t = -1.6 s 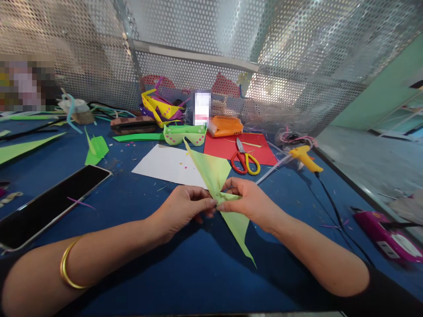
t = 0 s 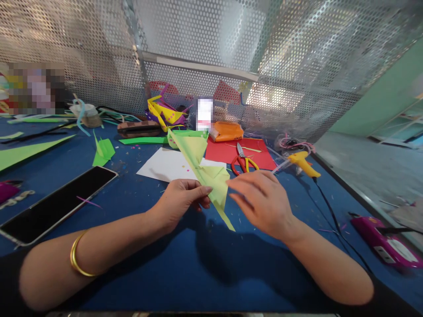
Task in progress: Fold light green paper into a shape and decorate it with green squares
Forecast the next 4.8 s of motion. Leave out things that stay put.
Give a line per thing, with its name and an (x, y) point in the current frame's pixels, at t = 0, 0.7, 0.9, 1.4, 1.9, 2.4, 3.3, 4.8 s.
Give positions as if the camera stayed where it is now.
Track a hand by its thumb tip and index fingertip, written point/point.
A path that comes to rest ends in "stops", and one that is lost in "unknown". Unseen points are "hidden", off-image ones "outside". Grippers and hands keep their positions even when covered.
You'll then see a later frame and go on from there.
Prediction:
light green folded paper: (206, 173) (220, 192) (222, 199) (215, 209) stops
left hand: (215, 188)/(208, 200) (228, 217)/(213, 225) (224, 221)/(214, 232) (202, 249)/(214, 247) (202, 249)/(214, 244) (199, 222)/(213, 211) (198, 224)/(213, 213) (197, 229)/(213, 214)
right hand: (232, 194)/(225, 187) (226, 244)/(219, 239) (222, 249)/(219, 247) (216, 254)/(213, 251) (220, 260)/(214, 254) (220, 259)/(216, 256) (220, 260)/(213, 252) (222, 258)/(211, 248)

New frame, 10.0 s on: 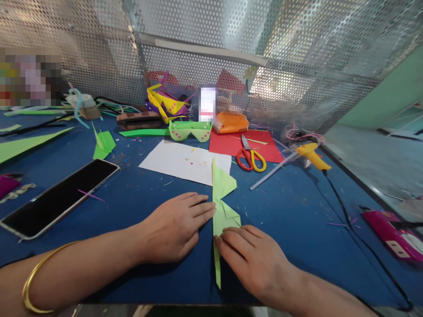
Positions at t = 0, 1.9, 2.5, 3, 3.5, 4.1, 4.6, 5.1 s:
narrow green paper strip: (98, 140) (102, 132) (224, 165) (224, 196) (226, 192) (223, 202) (230, 183) (225, 194)
left hand: (201, 229)/(219, 213) (123, 127)/(122, 143) (211, 171)/(218, 176) (220, 195)/(224, 204) (220, 191)/(216, 200) (223, 193)/(215, 206) (209, 176)/(206, 189) (218, 196)/(218, 203)
right hand: (227, 252)/(215, 241) (222, 255)/(206, 240) (227, 252)/(207, 240) (223, 196)/(220, 190) (232, 192)/(229, 190) (224, 206)/(216, 189) (242, 186)/(230, 174) (234, 193)/(226, 192)

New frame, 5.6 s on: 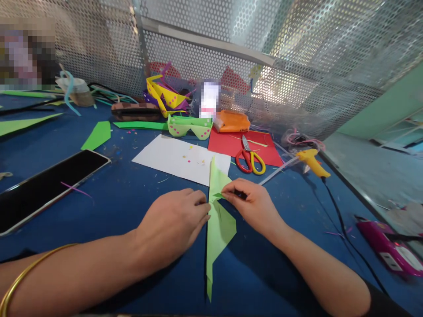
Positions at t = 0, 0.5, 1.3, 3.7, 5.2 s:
left hand: (209, 212)/(209, 214) (210, 223)/(207, 221) (208, 223)/(212, 218) unknown

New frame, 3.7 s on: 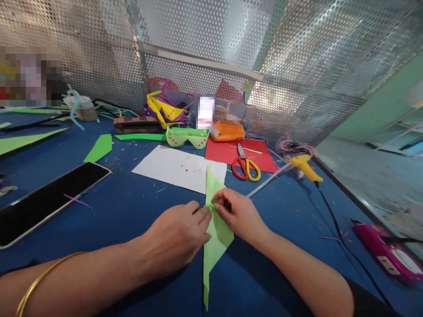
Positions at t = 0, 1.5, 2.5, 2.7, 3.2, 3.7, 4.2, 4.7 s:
light green folded paper: (215, 221) (209, 214) (208, 209) (208, 207) (203, 214) (203, 187) (230, 197) (223, 205)
narrow green paper strip: (211, 206) (211, 200) (225, 188) (230, 183) (159, 152) (137, 150) stops
right hand: (218, 206)/(215, 204) (214, 204)/(213, 203) (230, 192)/(230, 191) (237, 186)/(235, 183) (158, 145)/(155, 151) (226, 175)/(228, 170) (229, 195)/(228, 201) (226, 203)/(223, 208)

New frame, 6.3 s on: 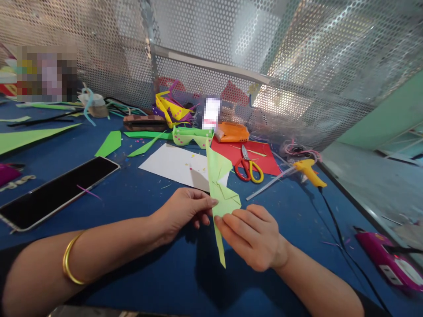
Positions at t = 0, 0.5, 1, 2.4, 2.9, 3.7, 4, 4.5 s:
light green folded paper: (219, 186) (218, 196) (218, 197) (217, 193) (223, 194) stops
left hand: (219, 199)/(213, 211) (210, 231)/(216, 229) (215, 236)/(214, 236) (211, 221)/(207, 227) (212, 223)/(214, 229) (216, 218)/(213, 223) (214, 220)/(210, 224) (214, 220)/(208, 226)
right hand: (224, 226)/(216, 223) (218, 233)/(216, 234) (220, 231)/(218, 232) (221, 222)/(225, 228) (228, 224)/(231, 219) (225, 222)/(226, 227) stops

